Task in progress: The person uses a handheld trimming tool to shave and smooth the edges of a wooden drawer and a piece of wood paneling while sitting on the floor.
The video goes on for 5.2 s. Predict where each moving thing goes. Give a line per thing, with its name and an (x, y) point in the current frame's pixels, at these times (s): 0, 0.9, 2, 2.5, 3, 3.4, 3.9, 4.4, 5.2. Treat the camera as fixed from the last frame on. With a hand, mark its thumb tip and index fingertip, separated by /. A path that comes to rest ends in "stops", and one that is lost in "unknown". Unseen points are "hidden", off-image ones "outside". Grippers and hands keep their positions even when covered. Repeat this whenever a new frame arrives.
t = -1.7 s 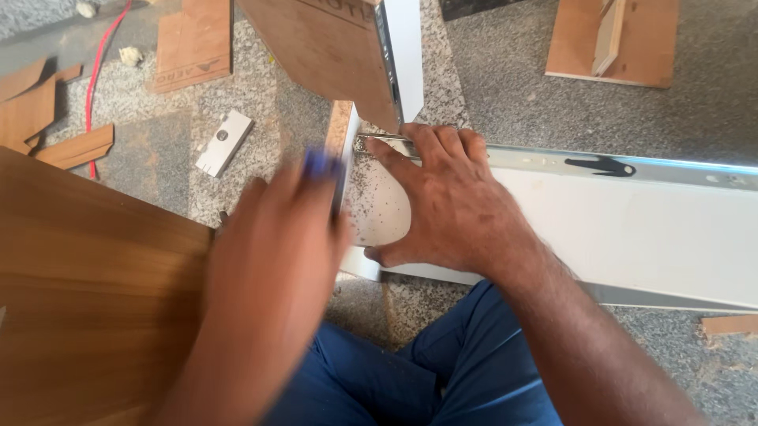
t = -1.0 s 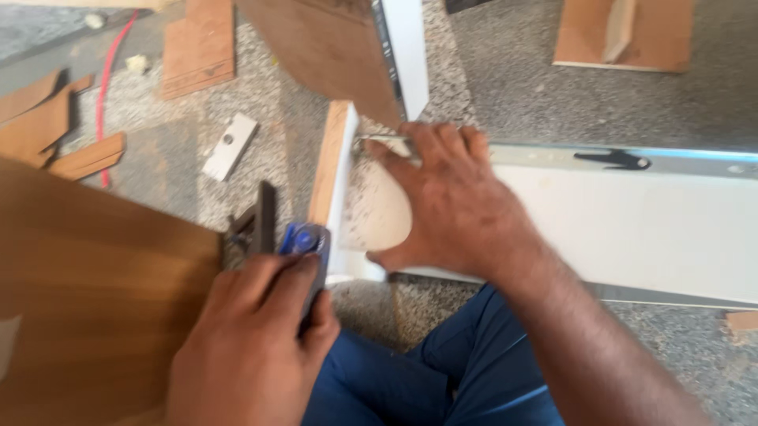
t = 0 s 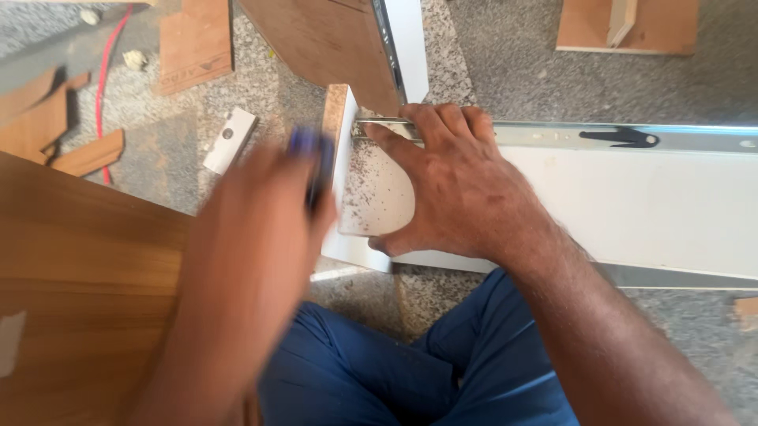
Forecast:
small blue and red hand plane: (306, 178) (217, 270) (323, 158) (313, 221) (312, 266) (328, 138) (336, 98) (327, 51) (279, 120)
white drawer with wood-grain front: (557, 204) (557, 229) (571, 204) (570, 210) (571, 213) (566, 213) (570, 211) (559, 207) (564, 223)
left hand: (317, 212)/(298, 191) (230, 246)/(220, 219) (355, 180)/(329, 147) (349, 229)/(328, 176) (340, 268)/(327, 229) (349, 166)/(325, 143) (358, 115)/(329, 94) (365, 53)/(325, 28) (291, 110)/(278, 94)
right hand: (379, 253)/(378, 125) (336, 344)/(299, 240) (386, 150)/(428, 146) (387, 154)/(432, 140) (392, 153)/(429, 142) (383, 144)/(429, 142) (384, 140)/(426, 137) (378, 146)/(425, 144) (381, 151)/(415, 120)

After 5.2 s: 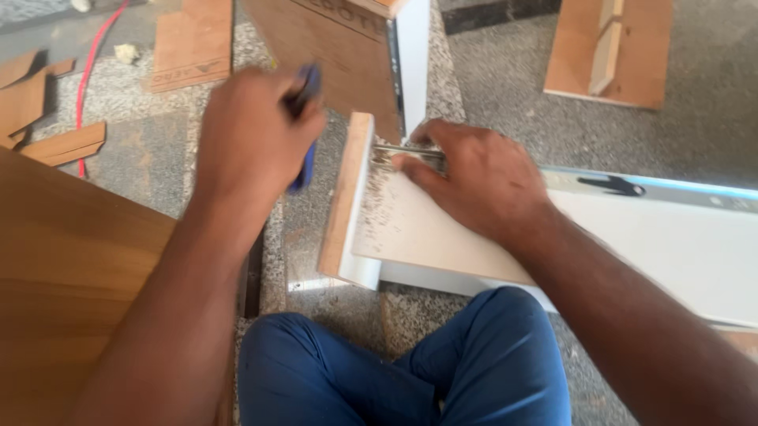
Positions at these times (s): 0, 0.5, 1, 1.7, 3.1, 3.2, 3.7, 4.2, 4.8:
small blue and red hand plane: (303, 124) (225, 283) (245, 334) (317, 284) (330, 167) (309, 237) (361, 95) (241, 367) (272, 384)
white drawer with wood-grain front: (563, 243) (526, 266) (526, 266) (537, 251) (568, 245) (565, 245) (569, 244) (539, 279) (432, 278)
left hand: (317, 116)/(305, 100) (240, 267)/(227, 247) (261, 322)/(248, 298) (334, 319)/(319, 301) (338, 175)/(323, 173) (324, 262)/(316, 234) (381, 97)/(355, 89) (244, 349)/(235, 335) (272, 371)/(272, 353)
right hand: (401, 164)/(429, 139) outside/(312, 343) (357, 280)/(337, 237) (386, 271)/(397, 153) (385, 270)/(397, 159) (385, 270)/(399, 156) (382, 268)/(396, 154) (369, 224)/(348, 159) (345, 189)/(321, 133)

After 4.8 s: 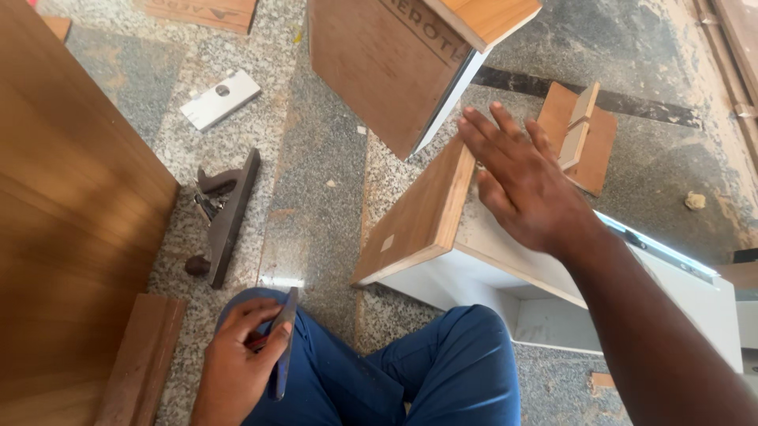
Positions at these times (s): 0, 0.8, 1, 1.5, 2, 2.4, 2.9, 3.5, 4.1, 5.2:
small blue and red hand plane: (280, 343) (298, 371) (299, 365) (303, 362) (302, 363) (281, 354) (345, 273) (403, 283) (277, 265) (300, 273)
white drawer with wood-grain front: (539, 260) (526, 260) (519, 258) (503, 248) (503, 256) (517, 254) (633, 273) (612, 280) (543, 255) (571, 308)
left hand: (285, 329)/(279, 312) (293, 342)/(305, 338) (294, 342)/(308, 339) (297, 338)/(314, 331) (299, 335)/(314, 330) (278, 329)/(296, 316) (338, 262)/(372, 261) (404, 265)/(413, 272) (264, 250)/(284, 238) (305, 269)/(315, 253)
right hand: (480, 173)/(464, 120) (463, 214)/(464, 162) (482, 132)/(480, 115) (495, 125)/(488, 119) (498, 128)/(532, 179) (471, 163)/(492, 189) outside (718, 261)/(719, 271) outside outside

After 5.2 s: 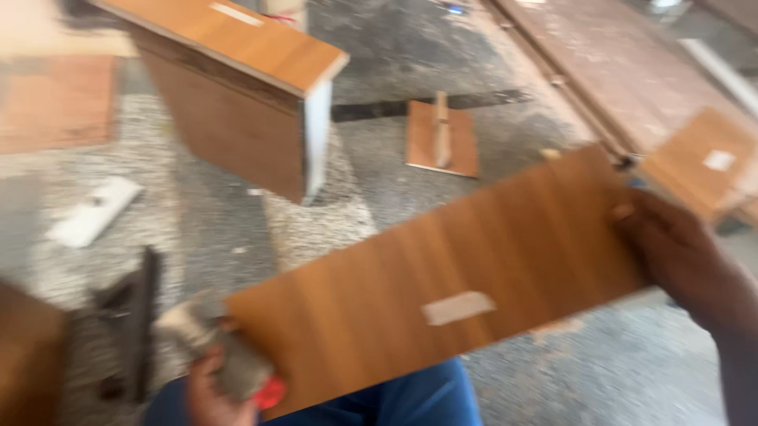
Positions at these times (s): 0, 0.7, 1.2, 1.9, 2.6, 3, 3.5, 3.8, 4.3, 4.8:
small blue and red hand plane: (220, 353) (99, 282) (186, 133) (196, 318) (241, 277) (227, 259) (197, 273) (202, 302) (225, 325) (308, 358)
white drawer with wood-grain front: (444, 284) (371, 272) (320, 218) (355, 225) (303, 206) (297, 193) (263, 204) (243, 223) (253, 225) (249, 226)
left hand: (222, 347)/(232, 327) (94, 268)/(123, 240) (206, 119)/(203, 115) (185, 290)/(212, 273) (207, 259)/(253, 241) (202, 242)/(241, 227) (174, 258)/(216, 246) (174, 294)/(213, 276) (224, 303)/(238, 294) (295, 340)/(308, 329)
right hand: (625, 213)/(621, 207) (527, 226)/(519, 225) (440, 238)/(448, 236) (453, 133)/(428, 143) (413, 110)/(423, 122) (418, 133)/(410, 148) (397, 172)/(388, 184) (388, 207)/(367, 207) (374, 183)/(376, 177) (408, 148)/(375, 162)

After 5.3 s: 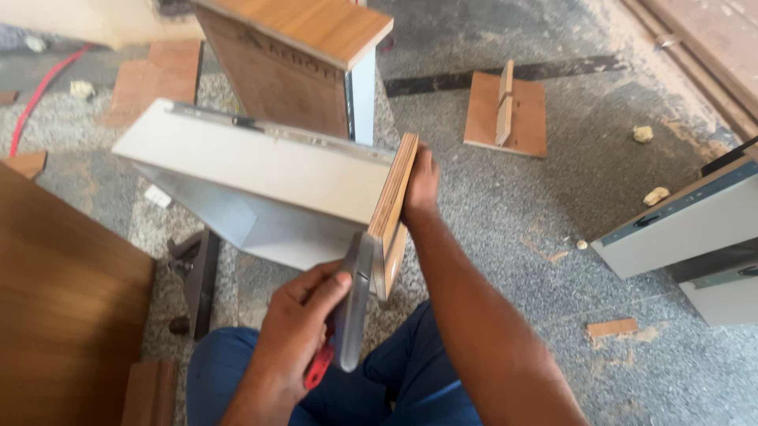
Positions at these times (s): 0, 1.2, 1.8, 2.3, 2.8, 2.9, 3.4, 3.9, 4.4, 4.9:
small blue and red hand plane: (348, 305) (402, 187) (388, 236) (389, 228) (408, 187) (392, 236) (407, 194) (418, 153) (414, 138) (413, 138)
white drawer with wood-grain front: (282, 192) (278, 187) (291, 179) (291, 174) (286, 173) (291, 175) (297, 175) (291, 173) (284, 178) (278, 166)
left hand: (343, 279)/(355, 269) (427, 192)/(408, 173) (405, 250)/(390, 226) (393, 253)/(383, 228) (420, 197)/(411, 171) (403, 260)/(398, 225) (417, 216)/(407, 191) (429, 144)/(416, 138) (438, 135)/(427, 119) (429, 128)/(417, 123)
right hand: (429, 145)/(409, 142) (394, 144)/(409, 133) (429, 137)/(417, 141) (424, 135)/(409, 141) (419, 133)/(408, 139) (420, 135)/(409, 143) (420, 132)/(405, 135) (384, 140)/(405, 120) (403, 137)/(393, 142) (375, 159)/(386, 148)

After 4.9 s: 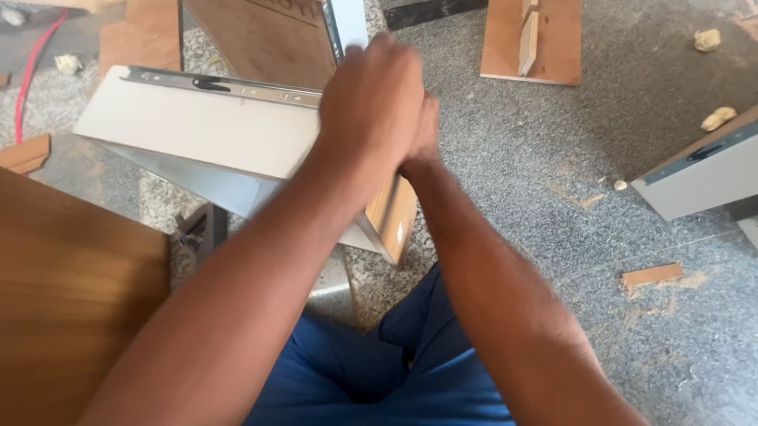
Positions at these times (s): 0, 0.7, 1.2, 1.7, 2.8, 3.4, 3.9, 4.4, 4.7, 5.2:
small blue and red hand plane: (393, 101) (400, 114) (398, 100) (403, 104) (391, 156) (401, 137) (373, 230) (366, 218) (413, 80) (402, 130)
white drawer with wood-grain front: (253, 149) (255, 155) (253, 153) (251, 155) (255, 155) (266, 150) (255, 163) (258, 156) (264, 159) (261, 164)
left hand: (411, 86)/(397, 81) (414, 105)/(399, 103) (426, 75)/(413, 65) (420, 95)/(404, 86) (402, 179)/(390, 153) (419, 149)/(396, 130) (398, 250)/(388, 209) (382, 241)/(368, 210) (435, 74)/(413, 57) (425, 113)/(399, 115)
right hand: (365, 128)/(378, 113) (371, 120)/(397, 87) (393, 96)/(388, 101) (372, 114)/(378, 100) (411, 91)/(402, 100) (389, 109)/(399, 95) (408, 96)/(390, 108) (408, 89)/(405, 101) (407, 96)/(394, 82) (395, 101)/(380, 110)

